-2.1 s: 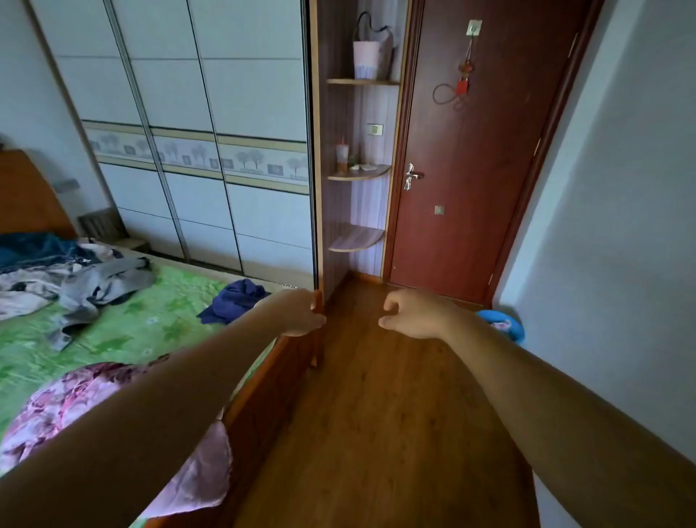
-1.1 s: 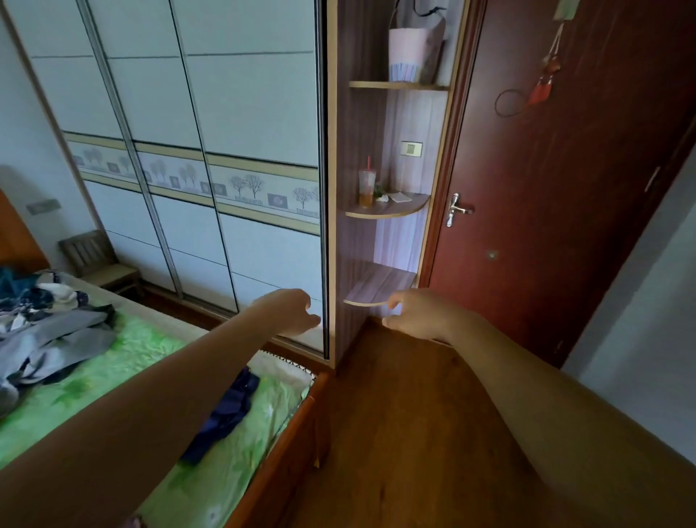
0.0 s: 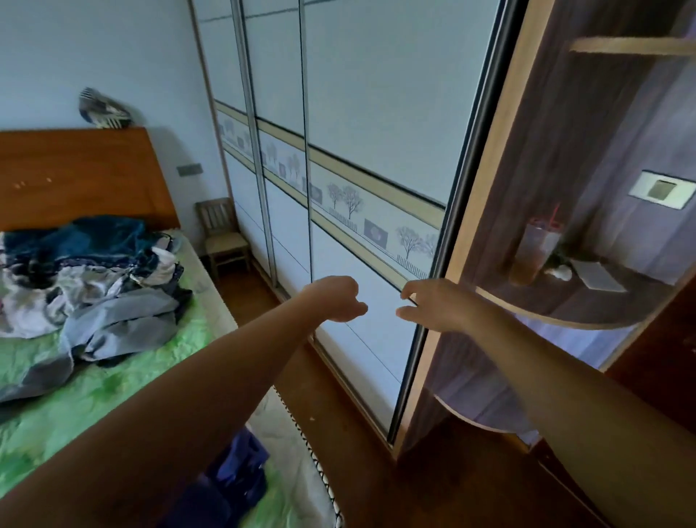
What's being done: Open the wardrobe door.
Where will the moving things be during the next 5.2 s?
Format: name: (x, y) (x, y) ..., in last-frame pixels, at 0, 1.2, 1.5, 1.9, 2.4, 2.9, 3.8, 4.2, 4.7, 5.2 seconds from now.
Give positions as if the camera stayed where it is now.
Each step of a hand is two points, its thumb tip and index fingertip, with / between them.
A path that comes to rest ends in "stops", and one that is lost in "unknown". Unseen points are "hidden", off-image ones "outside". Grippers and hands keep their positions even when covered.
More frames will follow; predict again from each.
white sliding wardrobe door: (381, 152) (381, 152) (381, 152) (381, 152) (381, 152) (381, 152) (374, 115) (345, 108) (323, 102) (304, 91)
left hand: (364, 304)/(350, 292) (265, 198)/(250, 200) (249, 165)/(240, 169) (272, 154)/(265, 148) (284, 142)/(283, 137) (319, 148)/(326, 142) (352, 137)/(360, 130) (379, 65)/(381, 20) (357, 67)/(355, 22) (352, 42)/(346, 2)
right hand: (395, 309)/(401, 294) (286, 194)/(285, 188) (272, 162)/(273, 156) (297, 152)/(302, 149) (308, 143)/(319, 139) (340, 149)/(358, 142) (398, 155)/(411, 93) (383, 148)/(392, 96) (386, 90)/(412, 79) (358, 96)/(368, 88)

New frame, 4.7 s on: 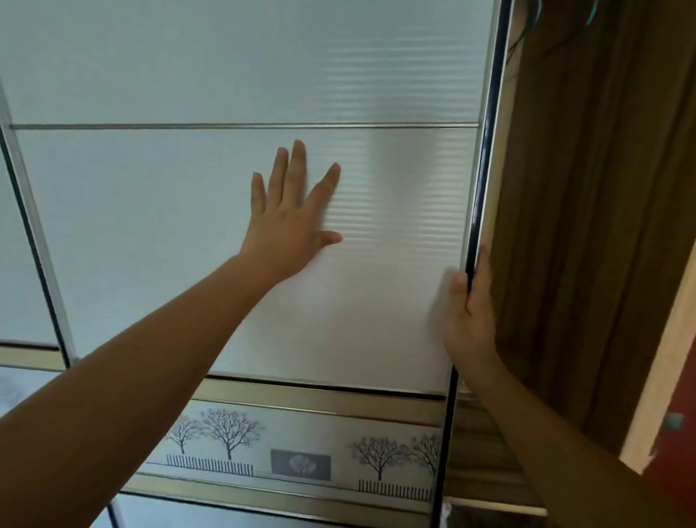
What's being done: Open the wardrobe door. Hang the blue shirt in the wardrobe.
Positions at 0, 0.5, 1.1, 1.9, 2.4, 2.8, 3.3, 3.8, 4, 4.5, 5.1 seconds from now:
white sliding wardrobe door: (261, 299) (190, 285) (127, 277) (76, 275) (62, 274) (57, 284) (57, 284) (57, 284) (57, 284) hidden hidden
left hand: (337, 233)/(329, 165) (342, 197)/(307, 134) (277, 195)/(222, 133) (208, 190)/(151, 136) (197, 192)/(140, 138) (192, 197)/(140, 142) (85, 409)/(56, 395) outside unknown
right hand: (458, 272)/(480, 248) (349, 278)/(353, 259) (259, 272)/(279, 248) (193, 271)/(213, 252) (183, 270)/(197, 252) (174, 273)/(185, 264) (243, 367)/(264, 367) outside outside unknown

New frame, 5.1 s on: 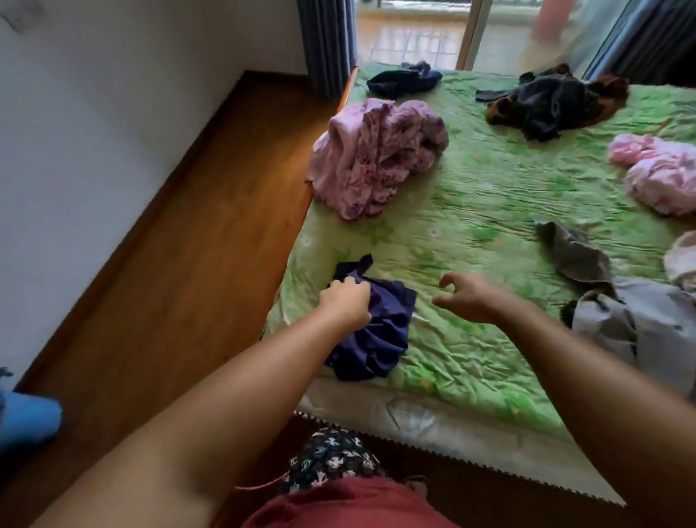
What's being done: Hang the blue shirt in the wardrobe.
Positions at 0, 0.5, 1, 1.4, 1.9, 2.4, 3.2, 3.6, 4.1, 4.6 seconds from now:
dark blue shirt: (372, 324) (372, 324) (365, 328) (364, 328) (362, 293) (400, 168) (409, 81) (357, 100) (409, 118) (413, 123)
left hand: (368, 312)/(361, 293) (336, 317)/(332, 304) (337, 334)/(334, 320) (339, 318)/(340, 316) (335, 226)/(337, 228) outside outside outside outside outside
right hand: (431, 298)/(439, 286) (388, 303)/(397, 295) (371, 317)/(374, 296) (382, 296)/(382, 301) (368, 232)/(387, 231) (436, 44)/(442, 43) outside outside outside outside

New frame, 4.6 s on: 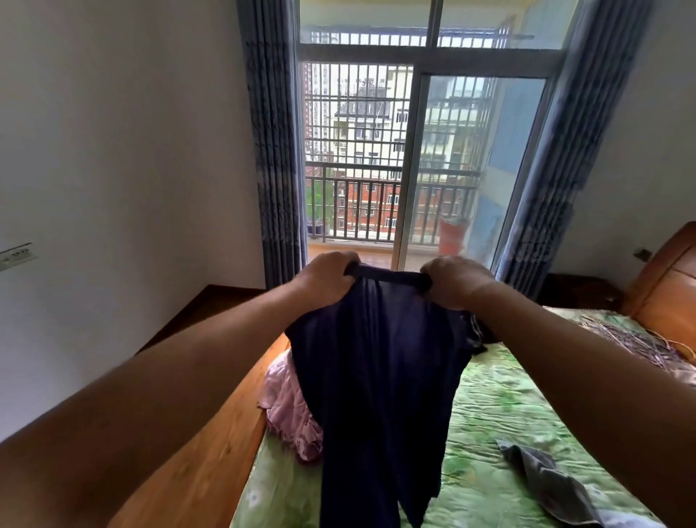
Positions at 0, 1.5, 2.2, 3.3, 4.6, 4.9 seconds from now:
dark blue shirt: (381, 386) (384, 378) (376, 383) (618, 502) hidden hidden
left hand: (350, 276)/(359, 272) (294, 246)/(307, 249) (322, 252)/(318, 243) (542, 313)/(549, 315) unknown
right hand: (415, 291)/(423, 286) (495, 264)/(479, 270) (496, 269)/(494, 262) outside unknown

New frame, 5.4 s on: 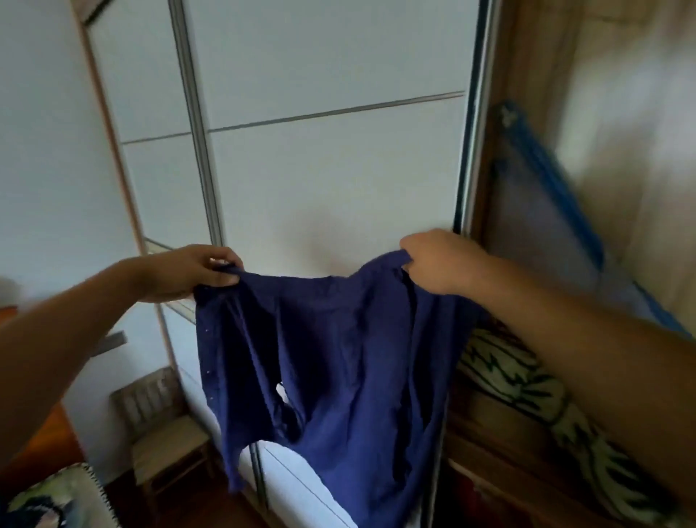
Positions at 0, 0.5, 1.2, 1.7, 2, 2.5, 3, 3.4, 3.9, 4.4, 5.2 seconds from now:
dark blue shirt: (337, 376) (512, 474) outside outside outside (640, 448) (616, 367) stops
blue wire hanger: hidden outside outside outside outside outside outside outside outside outside (658, 249)
left hand: (236, 281)/(240, 279) (378, 245)/(370, 256) (609, 231)/(604, 207) (638, 110)/(658, 82) (629, 212)/(618, 201) (556, 344)/(542, 336) (667, 210)/(642, 207) outside outside outside (693, 200)/(681, 208)
right hand: (411, 262)/(417, 269) (672, 294)/(695, 318) outside outside outside outside outside outside outside outside outside

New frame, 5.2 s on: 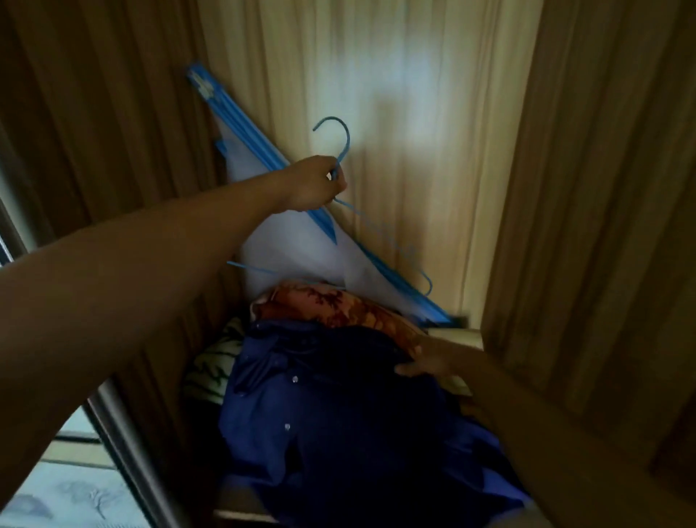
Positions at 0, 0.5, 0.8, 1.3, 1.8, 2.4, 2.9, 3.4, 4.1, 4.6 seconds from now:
dark blue shirt: (353, 425) (364, 422) (364, 405) (375, 393) (391, 393) (373, 349) (392, 254) (393, 171) (376, 107) (411, 26)
blue wire hanger: (332, 231) (318, 284) (337, 285) (367, 276) (399, 270) (392, 233) (372, 122) (406, 2) outside outside
left hand: (344, 180)/(338, 188) (326, 236)/(323, 241) (343, 244)/(348, 242) (359, 235)/(365, 253) (330, 362)/(333, 343) (307, 198)/(313, 208) (331, 97)/(333, 104) outside outside outside
right hand: (391, 371)/(398, 349) (417, 310)/(415, 312) (383, 243)/(389, 256) (407, 247)/(397, 241) (430, 230)/(427, 236) (437, 206)/(432, 206) (456, 93)/(466, 91) (486, 12)/outside outside outside

